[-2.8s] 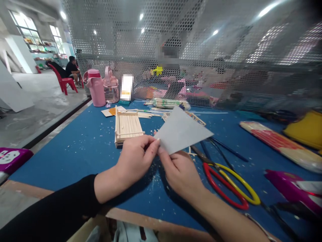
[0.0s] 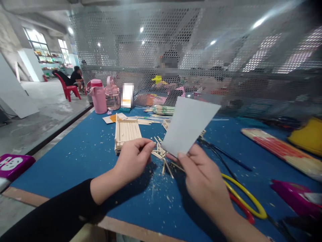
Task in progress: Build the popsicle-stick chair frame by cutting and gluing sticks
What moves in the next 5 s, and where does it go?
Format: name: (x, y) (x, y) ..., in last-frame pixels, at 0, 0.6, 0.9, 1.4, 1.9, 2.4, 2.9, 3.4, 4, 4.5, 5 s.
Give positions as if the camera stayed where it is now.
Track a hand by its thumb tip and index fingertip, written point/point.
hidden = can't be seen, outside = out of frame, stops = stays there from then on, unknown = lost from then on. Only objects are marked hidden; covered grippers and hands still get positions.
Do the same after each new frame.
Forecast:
grey sandpaper sheet with orange printed back: (188, 125) (154, 146) (154, 146) (154, 146) (165, 144) (151, 135) (150, 133) (149, 132) stops
short wooden stick piece: (155, 143) (162, 154) (162, 157) (166, 153) (173, 147) (169, 153) hidden hidden hidden hidden (165, 158)
left hand: (155, 144)/(156, 152) (169, 152)/(164, 160) (169, 154)/(164, 161) (150, 161)/(151, 155) (163, 156)/(161, 154) (158, 148)/(162, 167) (160, 149)/(165, 173) (161, 150)/(166, 174) (161, 150)/(165, 173) (160, 149)/(164, 170) (160, 149)/(164, 169)
right hand: (176, 150)/(168, 138) (170, 156)/(160, 152) (166, 157)/(162, 157) (165, 151)/(164, 154) (174, 146)/(172, 150) (170, 152)/(167, 153) (169, 156)/(165, 155) (169, 156)/(166, 156) stops

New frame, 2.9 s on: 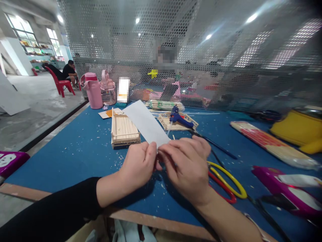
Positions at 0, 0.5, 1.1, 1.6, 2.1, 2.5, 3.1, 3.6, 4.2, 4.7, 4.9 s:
grey sandpaper sheet with orange printed back: (146, 125) (146, 124) (145, 124) (145, 123) (144, 122) (157, 131) (157, 154) stops
short wooden stick piece: hidden hidden hidden hidden (161, 148) (176, 136) (164, 146) (163, 146) (121, 134) stops
left hand: (156, 141)/(161, 163) (157, 141)/(161, 163) (156, 141)/(161, 163) (156, 140)/(160, 160) (156, 140)/(159, 159) (158, 144)/(160, 157) (166, 149)/(166, 149) (144, 150)/(146, 150) (124, 142)/(121, 142) (122, 140)/(125, 139) (123, 139)/(124, 140)
right hand: (164, 146)/(160, 146) (164, 146)/(162, 147) (163, 148)/(160, 148) (163, 147)/(161, 148) (163, 147)/(161, 148) (175, 130)/(175, 134) (163, 146)/(163, 150) (162, 145)/(163, 148) (125, 136)/(123, 137) stops

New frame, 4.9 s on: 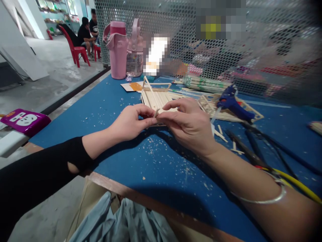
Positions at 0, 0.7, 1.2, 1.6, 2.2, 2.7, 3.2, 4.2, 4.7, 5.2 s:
grey sandpaper sheet with orange printed back: (203, 146) (203, 146) (203, 146) (203, 146) (203, 146) (203, 146) (203, 146) (203, 146) (203, 146) (210, 134)
short wooden stick piece: (157, 113) (159, 113) (158, 113) (160, 113) (161, 113) (169, 114) (168, 115) (168, 115) (172, 112) (188, 120)
wooden stick chair frame: (160, 101) (170, 105) (169, 106) (170, 106) (172, 106) (176, 106) (174, 105) (174, 105) (177, 106) (177, 106)
left hand: (157, 120)/(157, 121) (158, 121)/(158, 123) (158, 123)/(159, 121) (160, 123)/(160, 123) (160, 120)/(161, 123) (167, 121)/(167, 124) (164, 122)/(166, 123) (163, 121)/(165, 117) (169, 118)/(170, 119) (219, 134)/(223, 129)
right hand: (162, 116)/(156, 119) (161, 120)/(161, 99) (160, 119)/(160, 100) (162, 119)/(163, 102) (167, 120)/(163, 108) (169, 120)/(172, 125) (170, 118)/(172, 123) (170, 120)/(170, 124) (177, 112)/(174, 110) (198, 141)/(220, 152)

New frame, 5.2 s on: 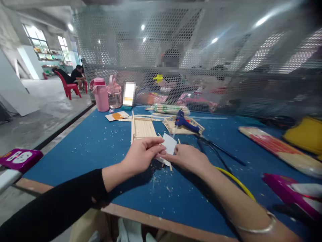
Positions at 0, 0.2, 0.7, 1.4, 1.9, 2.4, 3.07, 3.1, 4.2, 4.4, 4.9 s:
grey sandpaper sheet with orange printed back: (168, 147) (170, 145) (161, 139) (179, 135) (177, 138) (159, 140) (165, 144) (165, 143) (148, 151) (161, 136) (160, 132)
short wooden stick piece: (144, 140) (148, 142) (159, 148) (161, 150) (161, 151) (160, 152) (159, 153) (159, 153) hidden hidden (156, 144)
left hand: (163, 147)/(165, 143) (160, 149)/(160, 147) (166, 150)/(160, 147) (160, 151)/(162, 147) (160, 150)/(159, 157) (157, 154)/(162, 162) (159, 152)/(161, 161) (160, 151)/(162, 160) (164, 157)/(151, 156) (155, 142)/(148, 152) (157, 148)/(149, 152)
right hand: (162, 154)/(177, 160) (168, 151)/(177, 155) (166, 155)/(171, 158) (161, 146)/(165, 140) (167, 142)/(167, 138) (166, 148)/(162, 144) (165, 150)/(165, 140) (165, 149)/(165, 140) (155, 166)/(151, 146) (161, 156)/(160, 135) (165, 146)/(164, 127)

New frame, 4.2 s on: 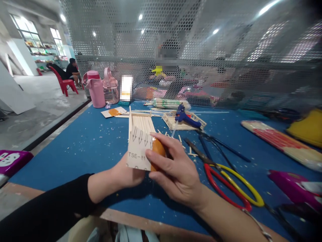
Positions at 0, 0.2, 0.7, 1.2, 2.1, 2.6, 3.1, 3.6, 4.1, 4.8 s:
grey sandpaper sheet with orange printed back: (145, 151) (160, 134) (159, 129) (201, 137) (179, 134) (160, 143) (157, 147) (173, 126) (156, 131) (163, 134)
short wooden stick piece: hidden hidden (155, 142) (160, 149) (156, 143) (157, 142) (157, 142) (158, 141) (156, 141) (154, 141)
left hand: (163, 158)/(149, 156) (153, 141)/(146, 152) (156, 147)/(147, 152) (162, 149)/(151, 159) (156, 139)/(156, 152) (161, 150)/(157, 162) unknown
right hand: (154, 167)/(148, 146) (160, 156)/(159, 133) (165, 145)/(163, 123) (162, 147)/(164, 132) (174, 140)/(172, 122) (164, 141)/(161, 144) (163, 144)/(162, 147) (167, 141)/(172, 133) (163, 143)/(152, 140) (166, 141)/(159, 144)

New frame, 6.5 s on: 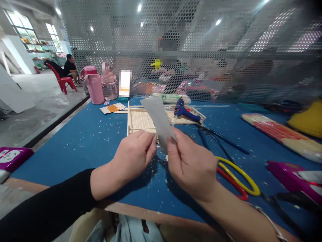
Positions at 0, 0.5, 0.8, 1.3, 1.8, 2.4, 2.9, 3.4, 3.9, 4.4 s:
grey sandpaper sheet with orange printed back: (160, 122) (152, 122) (150, 124) (177, 120) (172, 124) (168, 124) (162, 128) (159, 120) stops
left hand: (154, 139)/(151, 150) (153, 135)/(149, 145) (150, 131)/(149, 142) (153, 138)/(152, 151) (153, 135)/(155, 143) (155, 130)/(154, 142) (155, 131)/(154, 142) (151, 135)/(152, 138) (153, 135)/(151, 143) (154, 136)/(151, 144)
right hand: (169, 140)/(158, 123) (163, 141)/(156, 128) (162, 142)/(154, 131) (176, 122)/(168, 132) (171, 126)/(164, 136) (167, 128)/(160, 131) (167, 137)/(156, 137) (163, 137)/(156, 141) (162, 140)/(153, 135) (164, 140)/(154, 130)

